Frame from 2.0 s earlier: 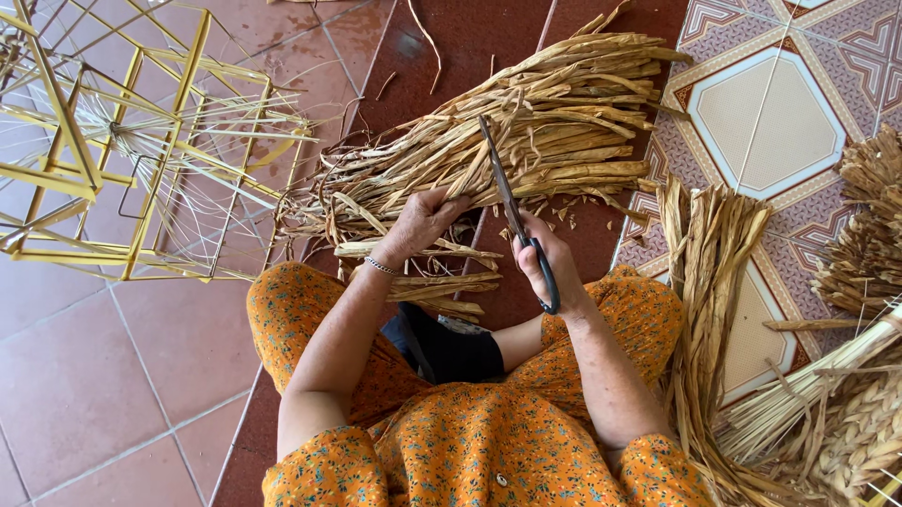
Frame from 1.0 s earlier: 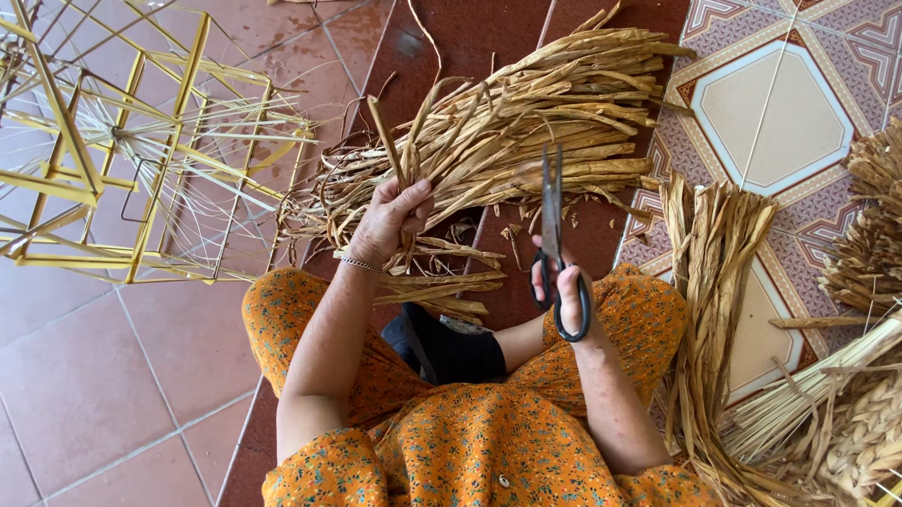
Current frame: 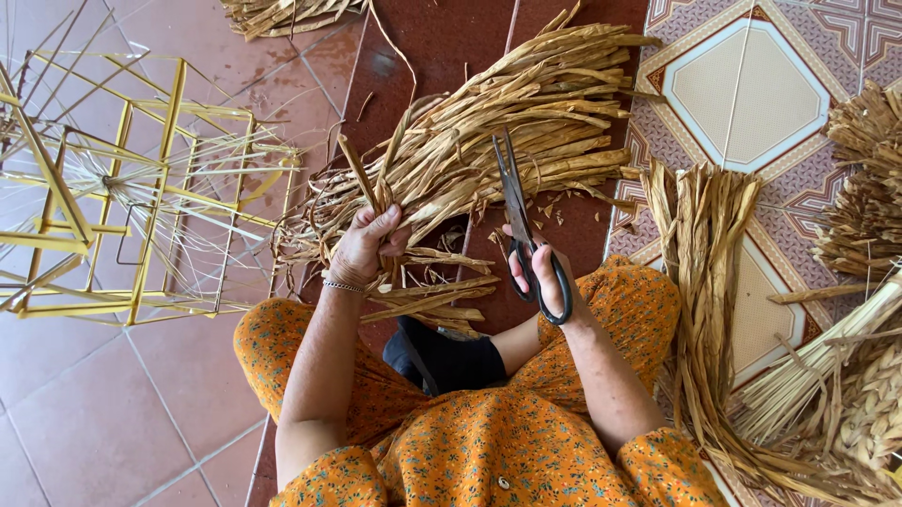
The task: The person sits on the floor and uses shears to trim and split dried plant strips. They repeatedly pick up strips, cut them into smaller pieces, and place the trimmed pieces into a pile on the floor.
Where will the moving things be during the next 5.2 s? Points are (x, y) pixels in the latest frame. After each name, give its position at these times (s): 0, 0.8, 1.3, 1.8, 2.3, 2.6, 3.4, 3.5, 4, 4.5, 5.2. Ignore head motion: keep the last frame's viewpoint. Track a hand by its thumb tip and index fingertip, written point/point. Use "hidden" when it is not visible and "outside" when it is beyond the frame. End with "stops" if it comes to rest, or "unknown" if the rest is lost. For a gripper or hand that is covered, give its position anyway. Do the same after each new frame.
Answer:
black-handled metal shears: (523, 235) (525, 257) (492, 275) (495, 274) (500, 289) (477, 259) (482, 208) (487, 205) (496, 218) (523, 196) (541, 202)
bunch of dried plant strips: (385, 204) (386, 212) (392, 216) (396, 213) (364, 204) (372, 207) (366, 228) (364, 230) (360, 225) (345, 254) (324, 215)
left hand: (395, 208)/(394, 224) (407, 223)/(404, 225) (416, 221)/(414, 226) (413, 216)/(407, 230) (375, 202)/(375, 217) (383, 209)/(381, 224) (378, 231)/(376, 238) (376, 234)/(371, 242) (365, 224)/(376, 233) (345, 245)/(344, 246) (313, 206)/(334, 215)
right hand: (544, 253)/(508, 225) (544, 285)/(507, 254) (521, 281)/(477, 278) (511, 286)/(479, 274) (539, 299)/(477, 292) (519, 258)/(454, 269) (518, 205)/(458, 218) (519, 200)/(461, 215) (515, 218)/(477, 227) (555, 208)/(496, 198) (531, 210)/(524, 212)

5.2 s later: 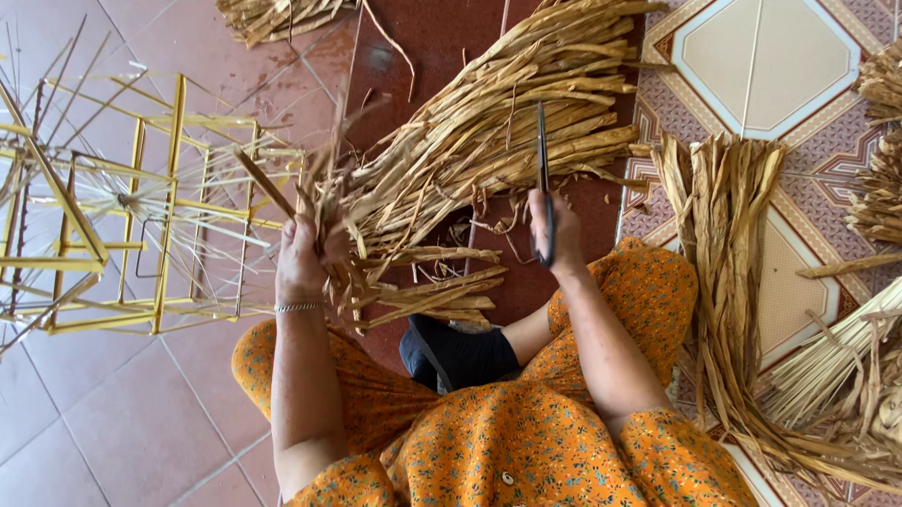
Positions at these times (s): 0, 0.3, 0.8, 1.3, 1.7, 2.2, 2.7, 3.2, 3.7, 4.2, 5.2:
black-handled metal shears: (544, 190) (541, 196) (558, 201) (558, 201) (558, 201) (558, 201) (558, 201) (558, 201) (532, 206) (628, 193) (523, 239)
bunch of dried plant strips: (324, 225) (312, 218) (373, 190) (446, 170) (687, 270) (725, 320) (718, 313) hidden hidden hidden hidden
bunch of dried plant strips: hidden hidden hidden hidden hidden hidden hidden (510, 185) (489, 186) (441, 214) (476, 211)
left hand: (312, 217)/(334, 224) (310, 167)/(318, 157) (296, 97)/(329, 131) (295, 80)/(305, 105) (652, 347)/(648, 333) (686, 429)/(741, 451) (484, 196)/(488, 170) (467, 245)/(463, 209) (436, 217)/(434, 211) (405, 248)/(400, 232) (479, 195)/(483, 194)
right hand: (534, 199)/(529, 202) (534, 226)/(560, 193) (394, 311)/(404, 204) (534, 225)/(553, 205) (751, 213)/(763, 170) (703, 366)/(712, 327) (713, 384)/(744, 333) (553, 263)/(561, 247) (538, 237)/(552, 213) (620, 195)/(620, 215) (532, 244)/(510, 231)

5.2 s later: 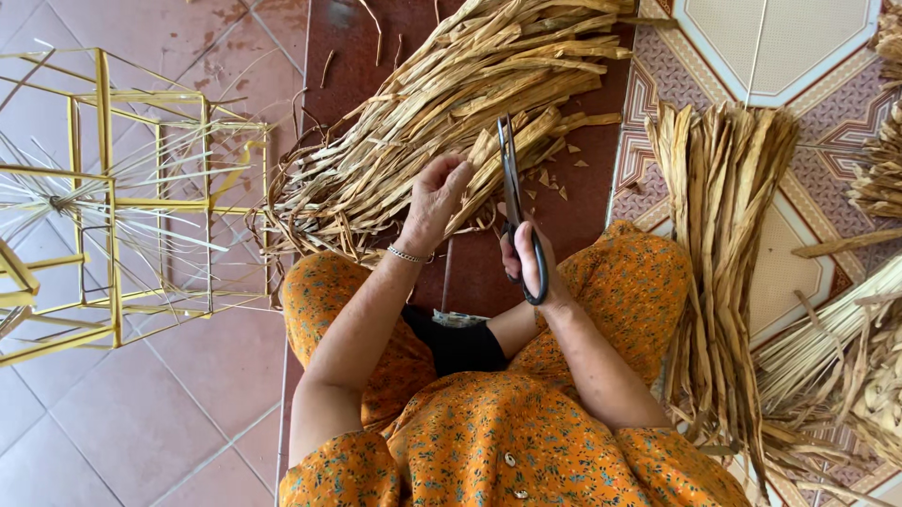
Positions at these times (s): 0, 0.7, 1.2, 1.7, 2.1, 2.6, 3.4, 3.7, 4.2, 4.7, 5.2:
black-handled metal shears: (516, 218) (518, 226) (565, 207) (546, 208) (515, 220) (516, 224) (545, 205) (532, 208) (516, 219) (524, 217) (569, 203)
bunch of dried plant strips: (465, 186) (479, 184) (459, 154) (480, 146) (473, 168) (481, 178) (457, 152) (466, 151) (477, 166) (483, 166) (501, 155)
left hand: (468, 168)/(472, 167) (489, 181)/(496, 182) (472, 142)/(465, 145) (496, 140)/(490, 139) (492, 164)/(491, 166) (496, 175)/(497, 179) (469, 153)/(457, 154) (475, 149)/(463, 151) (495, 167)/(496, 167) (501, 169)/(502, 165) (518, 156)/(503, 149)
right hand: (525, 224)/(502, 207) (520, 233)/(506, 222) (579, 206)/(545, 208) (550, 213)/(531, 209) (519, 226)/(505, 213) (516, 230)/(504, 230) (555, 209)/(526, 208) (539, 212)/(519, 211) (519, 223)/(508, 213) (527, 223)/(511, 219) (581, 207)/(550, 202)

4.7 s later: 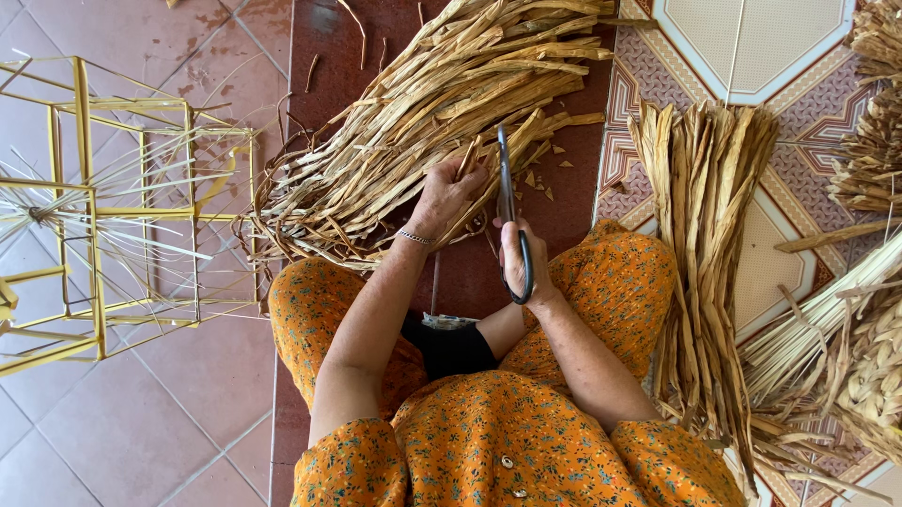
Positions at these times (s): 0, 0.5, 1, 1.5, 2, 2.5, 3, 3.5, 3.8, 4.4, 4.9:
black-handled metal shears: (509, 218) (555, 201) (521, 206) (509, 217) (501, 225) (560, 204) (562, 194) (562, 196) (552, 174) (496, 197) (479, 216)
bunch of dried plant strips: (465, 169) (485, 156) (449, 176) (446, 175) (459, 175) (459, 168) (487, 156) (486, 171) (479, 204) (439, 192) (419, 182)
left hand: (483, 172)/(485, 168) (501, 157)/(486, 151) (471, 183)/(475, 174) (463, 171)/(462, 180) (480, 174)/(480, 177) (474, 169)/(478, 169) (495, 161)/(485, 162) (495, 184)/(484, 185) (488, 228)/(491, 221) (455, 179)/(458, 178) (444, 170)/(444, 162)
right hand: (511, 226)/(496, 222) (564, 207)/(534, 203) (530, 213)/(511, 199) (509, 225)/(507, 211) (502, 231)/(492, 224) (570, 210)/(537, 203) (572, 198)/(542, 193) (536, 201)/(544, 190) (507, 194)/(524, 173) (471, 224)/(479, 199) (476, 229)/(470, 210)

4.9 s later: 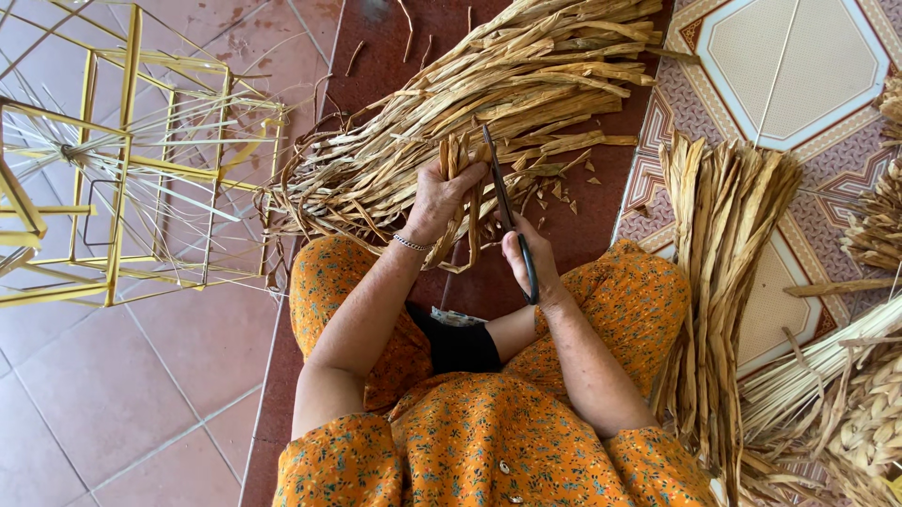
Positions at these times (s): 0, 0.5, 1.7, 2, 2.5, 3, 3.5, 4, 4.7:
black-handled metal shears: (509, 218) (505, 224) (601, 200) (597, 198) (583, 191) (547, 197) (526, 214) (513, 216) (611, 206)
bunch of dried plant strips: (457, 176) (460, 176) (502, 173) (514, 177) (515, 220) (481, 192) (466, 180) stops
left hand: (483, 167)/(484, 161) (485, 170)/(484, 174) (510, 180)/(495, 174) (514, 196)/(500, 186) (523, 233)/(513, 227) (508, 179)/(509, 180) (492, 168)/(492, 172) (492, 169)/(488, 172) (492, 174)/(490, 179)
right hand: (506, 230)/(500, 211) (506, 232)/(498, 225) (572, 197)/(581, 193) (565, 197)/(583, 190) (544, 210)/(566, 185) (516, 231)/(528, 194) (515, 227)/(516, 210) (509, 230)/(508, 211) (629, 207)/(588, 199)

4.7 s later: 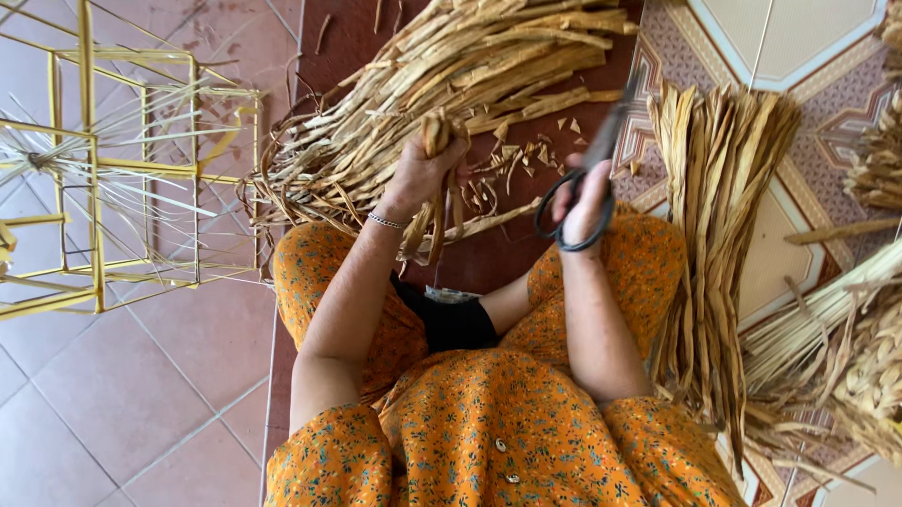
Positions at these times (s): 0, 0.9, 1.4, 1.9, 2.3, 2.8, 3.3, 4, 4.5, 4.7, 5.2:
black-handled metal shears: (592, 166) (533, 174) (499, 192) (495, 194) (498, 194) (606, 176) (605, 166) (568, 158) (514, 177) (499, 189) (495, 193)
bunch of dried plant strips: (438, 155) (446, 150) (432, 151) (439, 150) (446, 153) (437, 143) (470, 127) (474, 185) (443, 152) (432, 150) (435, 151)
left hand: (464, 145)/(464, 150) (473, 140)/(474, 142) (464, 135)/(463, 143) (467, 138)/(468, 145) (473, 144)/(474, 150) (462, 127)/(467, 139) (478, 125)/(477, 125) (493, 189)/(488, 194) (468, 145)/(470, 143) (461, 132)/(460, 139) (464, 139)/(463, 147)
right hand: (610, 166)/(568, 162) (534, 186)/(526, 167) (500, 203)/(494, 180) (493, 204)/(491, 195) (502, 203)/(493, 191) (627, 185)/(581, 169) (630, 169)/(579, 160) (530, 181)/(551, 149) (496, 198)/(496, 180) (508, 202)/(484, 191) (496, 207)/(488, 184)

